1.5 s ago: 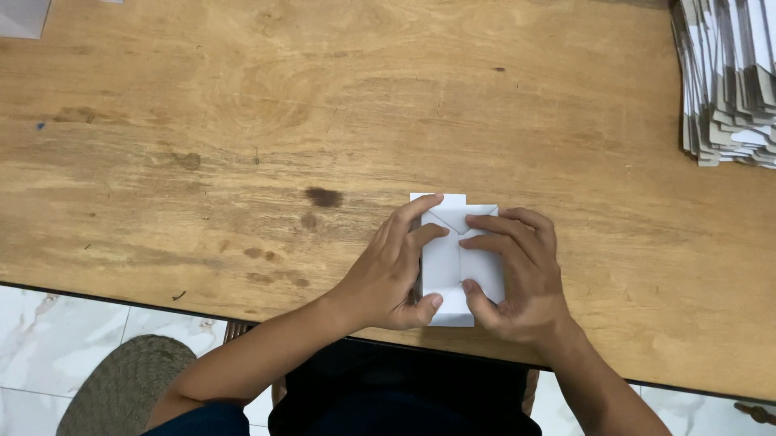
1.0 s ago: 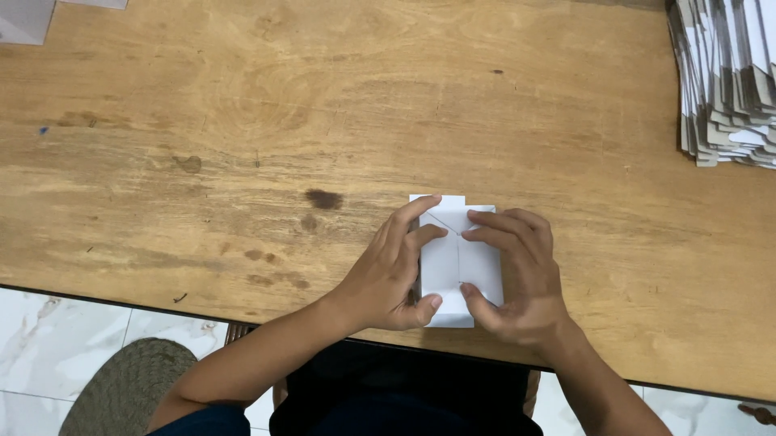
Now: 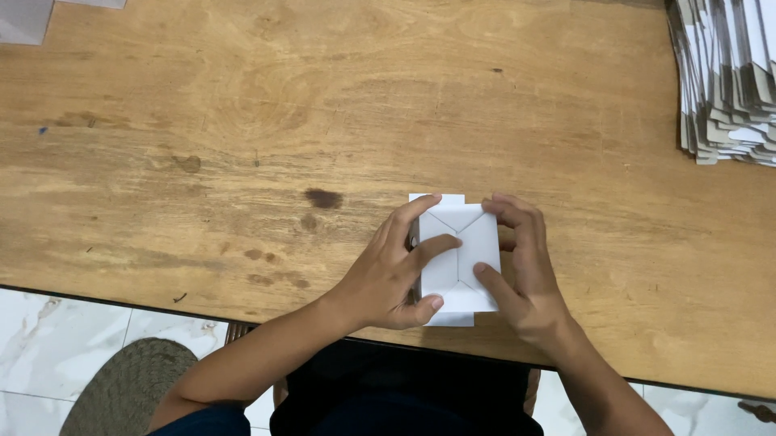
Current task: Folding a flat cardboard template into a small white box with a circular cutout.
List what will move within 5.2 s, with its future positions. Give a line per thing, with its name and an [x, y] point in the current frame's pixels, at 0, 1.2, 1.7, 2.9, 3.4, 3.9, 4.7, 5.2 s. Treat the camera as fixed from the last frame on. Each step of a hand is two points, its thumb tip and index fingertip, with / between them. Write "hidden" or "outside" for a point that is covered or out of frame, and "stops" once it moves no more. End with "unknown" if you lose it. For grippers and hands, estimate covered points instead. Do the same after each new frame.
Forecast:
white cardboard box with circular cutout: [458, 259] [436, 279] [406, 223] [485, 236] [474, 227] [477, 217] [459, 211] [459, 210]
left hand: [440, 306]/[455, 243] [435, 264]/[434, 256] [392, 211]/[380, 178] [453, 287]/[449, 219] [431, 258]/[412, 197] [445, 278]/[474, 280] [449, 255]/[446, 248] [452, 259]/[443, 255]
right hand: [479, 269]/[484, 207] [480, 281]/[459, 231] [550, 264]/[579, 224] [456, 326]/[446, 254] [448, 280]/[461, 258] [469, 265]/[468, 262] [461, 260]/[460, 253] [461, 261]/[454, 255]

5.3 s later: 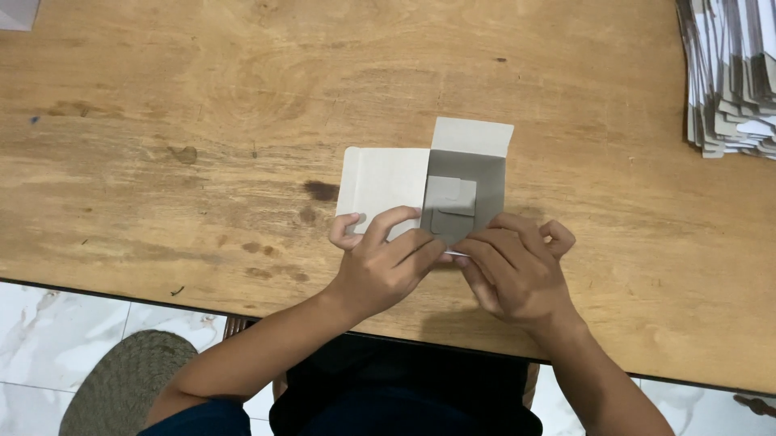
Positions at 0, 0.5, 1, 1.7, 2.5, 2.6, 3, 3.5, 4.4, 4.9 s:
white cardboard box with circular cutout: [461, 202] [459, 203] [459, 203] [460, 209] [460, 210] [460, 210] [462, 211] [467, 213] [475, 222] [467, 227]
left hand: [453, 255]/[444, 249] [456, 256]/[447, 248] [458, 258]/[448, 250] [455, 266]/[448, 258] [459, 265]/[449, 253] [460, 265]/[447, 251] [457, 262]/[444, 255] [460, 268]/[455, 256] [449, 281]/[452, 247] [432, 284]/[446, 250]
right hand: [464, 256]/[458, 248] [466, 257]/[463, 249] [460, 255]/[461, 250] [457, 268]/[460, 263] [489, 259]/[481, 252] [490, 260]/[483, 251] [467, 269]/[470, 259] [476, 267]/[474, 261] [451, 282]/[460, 259] [483, 270]/[495, 234]

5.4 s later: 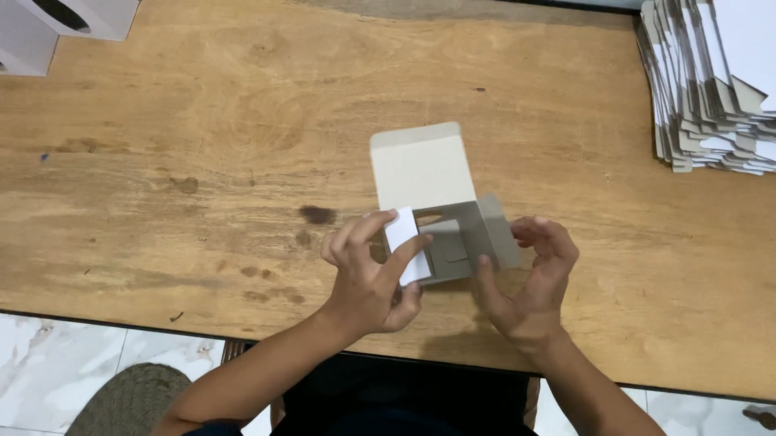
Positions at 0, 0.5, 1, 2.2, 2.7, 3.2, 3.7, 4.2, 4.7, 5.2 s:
white cardboard box with circular cutout: [444, 239] [441, 225] [446, 215] [449, 230] [446, 227] [442, 228] [438, 228] [437, 231] [424, 204] [442, 217]
left hand: [417, 282]/[426, 238] [425, 282]/[428, 269] [422, 262]/[426, 252] [438, 272]/[426, 279] [434, 259]/[426, 274] [436, 280]/[443, 279] [443, 288]/[434, 239] [437, 278]/[430, 254] [382, 237]/[389, 238] [431, 264]/[429, 236]
right hand: [484, 258]/[541, 221] [436, 279]/[436, 244] [449, 260]/[446, 248] [452, 268]/[458, 282] [451, 262]/[451, 272] [442, 275]/[456, 248] [436, 279]/[461, 243] [430, 281]/[467, 251] [490, 267]/[512, 241] [510, 247]/[594, 259]

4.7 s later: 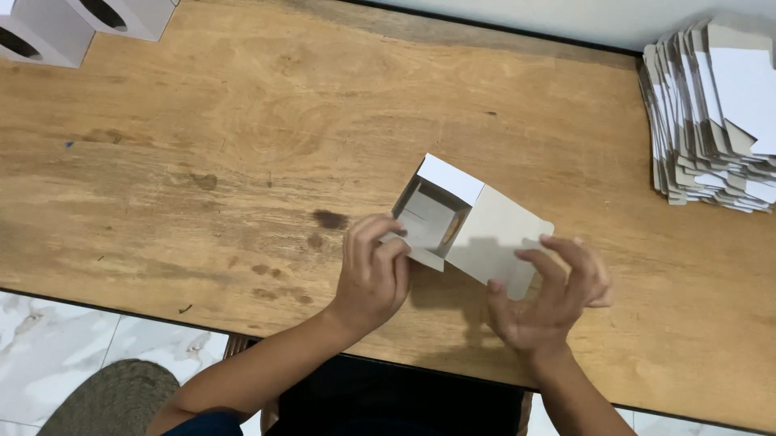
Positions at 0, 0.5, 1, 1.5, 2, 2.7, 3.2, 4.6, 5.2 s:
white cardboard box with circular cutout: [439, 216] [457, 228] [454, 290] [454, 311] [450, 310] [460, 289] [465, 252] [464, 232] [466, 247]
left hand: [396, 244]/[404, 245] [442, 273]/[443, 246] [397, 336]/[396, 312] [414, 347]/[435, 313] [407, 350]/[449, 301] [416, 316]/[403, 309] [432, 269]/[397, 293] [424, 269]/[428, 266] [426, 274]/[423, 274]
right hand: [499, 279]/[520, 256] [519, 261]/[600, 276] [535, 275]/[513, 286] [508, 291]/[491, 302] [507, 293]/[488, 300] [504, 298]/[522, 302] [497, 277]/[493, 256] [497, 266]/[482, 265] [480, 267]/[500, 214]

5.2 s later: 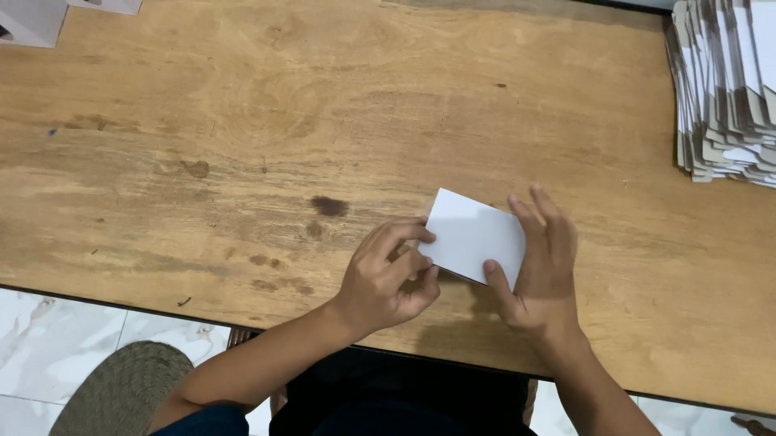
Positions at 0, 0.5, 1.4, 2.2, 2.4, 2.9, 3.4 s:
white cardboard box with circular cutout: [473, 239] [460, 274] [458, 246] [445, 263] [444, 266] [327, 223] [59, 28]
left hand: [431, 267]/[427, 268] [453, 338]/[452, 249] [458, 289]/[420, 200] [400, 275]/[396, 202] [400, 271]/[393, 206] [237, 236]/[269, 153] outside
right hand: [488, 261]/[511, 202] [499, 285]/[516, 227] [480, 278]/[507, 205] [475, 283]/[507, 213] [472, 293]/[508, 210] [365, 251]/[391, 170] [83, 68]/outside

